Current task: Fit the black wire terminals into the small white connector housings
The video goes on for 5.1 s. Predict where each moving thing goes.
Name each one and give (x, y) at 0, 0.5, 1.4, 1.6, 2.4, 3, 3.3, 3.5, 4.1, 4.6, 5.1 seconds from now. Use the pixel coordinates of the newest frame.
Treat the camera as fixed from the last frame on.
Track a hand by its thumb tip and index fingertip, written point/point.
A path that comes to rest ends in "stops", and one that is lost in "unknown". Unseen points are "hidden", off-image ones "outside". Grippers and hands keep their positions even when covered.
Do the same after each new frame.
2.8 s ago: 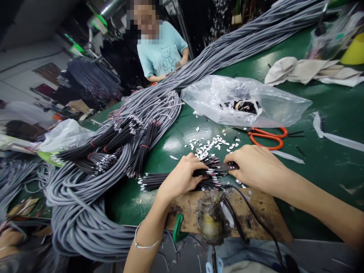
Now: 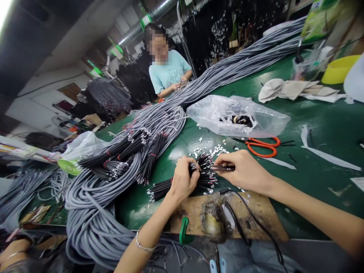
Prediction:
black metal tweezers: (225, 168) (222, 167) (221, 176) (219, 179) (218, 177) (217, 174) (217, 176) (217, 176) (216, 177) (217, 173) (213, 172)
handful of short black wires: (196, 167) (199, 165) (204, 178) (205, 176) (181, 160) (182, 161) (183, 161) (183, 161) (194, 171) (192, 173) (193, 169)
left hand: (194, 167)/(197, 168) (200, 166)/(201, 167) (205, 181)/(213, 178) (203, 180)/(213, 176) (188, 156)/(189, 155) (188, 156)/(189, 157) (189, 157)/(190, 158) (190, 157)/(191, 159) (202, 173)/(202, 175) (204, 173)/(201, 174) (200, 172)/(200, 172)
right hand: (219, 170)/(215, 172) (219, 168)/(211, 168) (221, 178)/(213, 178) (223, 182)/(214, 174) (213, 185)/(204, 171) (210, 177)/(205, 172) (210, 179)/(203, 173) (209, 177)/(203, 177) (208, 177)/(202, 180) (205, 176)/(200, 177) (200, 173)/(197, 164)

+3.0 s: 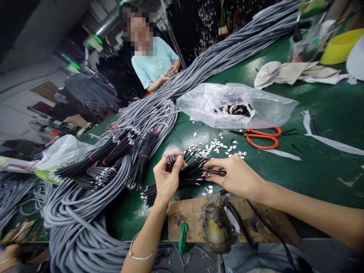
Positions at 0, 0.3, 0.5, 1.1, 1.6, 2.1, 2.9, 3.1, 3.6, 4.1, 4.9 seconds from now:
black metal tweezers: (216, 172) (216, 174) (216, 174) (215, 175) (215, 171) (212, 172) (193, 175) (199, 171) (223, 151) (209, 168) (210, 177)
handful of short black wires: (175, 161) (176, 161) (176, 161) (190, 171) (187, 174) (188, 169) (169, 164) (168, 164) (172, 166) (177, 180) (174, 183)
left hand: (181, 155)/(183, 156) (183, 156)/(184, 156) (184, 156)/(186, 158) (199, 172)/(199, 175) (201, 173)/(198, 174) (197, 172)/(197, 172) (176, 153)/(183, 157) (172, 155)/(180, 161) (180, 158)/(184, 165) (191, 173)/(191, 176) (193, 176)/(187, 184)
right hand: (208, 176)/(202, 170) (208, 178)/(200, 172) (207, 176)/(201, 176) (206, 177)/(199, 180) (203, 176)/(197, 177) (197, 175)/(193, 163) (203, 180)/(187, 168) (196, 172)/(188, 160) (203, 162)/(206, 161) (195, 171)/(190, 160) (198, 175)/(190, 173)

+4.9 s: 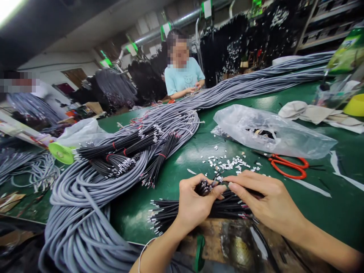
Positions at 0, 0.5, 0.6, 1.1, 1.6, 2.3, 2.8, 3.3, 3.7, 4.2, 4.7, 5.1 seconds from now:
black metal tweezers: (246, 190) (249, 188) (249, 188) (248, 181) (240, 189) (245, 187) (247, 184) (246, 189) (248, 188) (248, 190) (250, 184) (232, 192)
handful of short black wires: (203, 188) (208, 187) (208, 186) (210, 184) (205, 180) (205, 186) (209, 187) (210, 187) (208, 189) (208, 188) (211, 192) (205, 187)
left hand: (224, 186)/(216, 193) (230, 190)/(223, 189) (229, 189)/(225, 190) (225, 184)/(223, 188) (218, 177)/(215, 187) (224, 185)/(210, 193) (228, 186)/(221, 195) (230, 189)/(212, 197) (229, 190)/(225, 199) (230, 193)/(222, 190) (232, 193)/(230, 200) (221, 187)/(220, 192)
right hand: (232, 185)/(223, 182) (234, 186)/(224, 186) (235, 186)/(225, 187) (235, 179)/(228, 174) (238, 187)/(233, 188) (231, 184)/(221, 179) (230, 185)/(225, 177) (230, 187)/(224, 185) (233, 187)/(225, 188) (235, 189)/(224, 187) (236, 180)/(229, 180) (242, 193)/(223, 187)

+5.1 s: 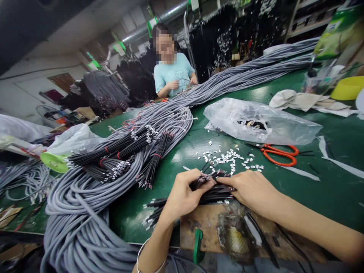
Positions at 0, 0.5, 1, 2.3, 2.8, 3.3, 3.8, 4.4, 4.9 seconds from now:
black metal tweezers: (227, 184) (239, 169) (240, 178) (242, 170) (239, 176) (237, 180) (237, 181) (239, 183) (239, 170)
left hand: (214, 181)/(214, 186) (217, 175)/(212, 186) (221, 178)/(214, 181) (224, 184)/(223, 194) (218, 176)/(208, 186) (220, 179)/(215, 183) (220, 180)/(212, 185) (225, 187)/(216, 187) (216, 177)/(215, 181)
right hand: (236, 185)/(219, 181) (227, 171)/(220, 159) (225, 175)/(217, 172) (233, 170)/(224, 168) (223, 174)/(218, 168) (223, 176)/(217, 175) (223, 177)/(219, 177) (225, 184)/(217, 183) (226, 170)/(222, 163)

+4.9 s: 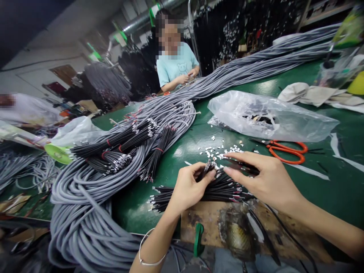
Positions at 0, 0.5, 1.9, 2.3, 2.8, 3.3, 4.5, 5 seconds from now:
black metal tweezers: (242, 166) (238, 166) (242, 173) (241, 178) (240, 177) (242, 173) (237, 175) (241, 172)
handful of short black wires: (204, 171) (204, 176) (201, 175) (203, 178) (204, 179) (210, 184) (201, 178) (199, 176)
left hand: (218, 173)/(216, 177) (219, 178)/(215, 180) (218, 175)/(215, 180) (224, 180)/(216, 181) (224, 180)/(219, 181) (228, 185)/(225, 198) (218, 176)/(205, 186) (218, 176)/(215, 183)
right hand: (229, 167)/(224, 159) (226, 166)/(222, 159) (226, 170)/(221, 169) (226, 178)/(218, 175) (227, 178)/(218, 174) (234, 170)/(223, 169) (223, 173)/(217, 168) (225, 172)/(220, 169)

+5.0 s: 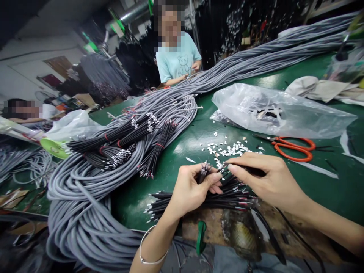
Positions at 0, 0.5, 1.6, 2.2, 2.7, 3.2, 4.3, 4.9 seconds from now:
black metal tweezers: (248, 169) (246, 173) (246, 172) (247, 169) (247, 179) (248, 167) (244, 173) (246, 172)
handful of short black wires: (202, 173) (208, 175) (206, 173) (206, 176) (209, 174) (209, 179) (204, 173) (203, 173)
left hand: (223, 173)/(220, 180) (229, 180)/(224, 179) (223, 174)/(212, 182) (226, 175)/(221, 181) (229, 180)/(221, 178) (229, 178)/(229, 190) (222, 172)/(212, 181) (222, 169)/(218, 176)
right hand: (230, 169)/(224, 166) (232, 175)/(224, 174) (230, 170)/(223, 166) (229, 171)/(225, 166) (233, 176)/(223, 175) (235, 168)/(228, 167) (228, 169)/(219, 165) (230, 168)/(221, 165)

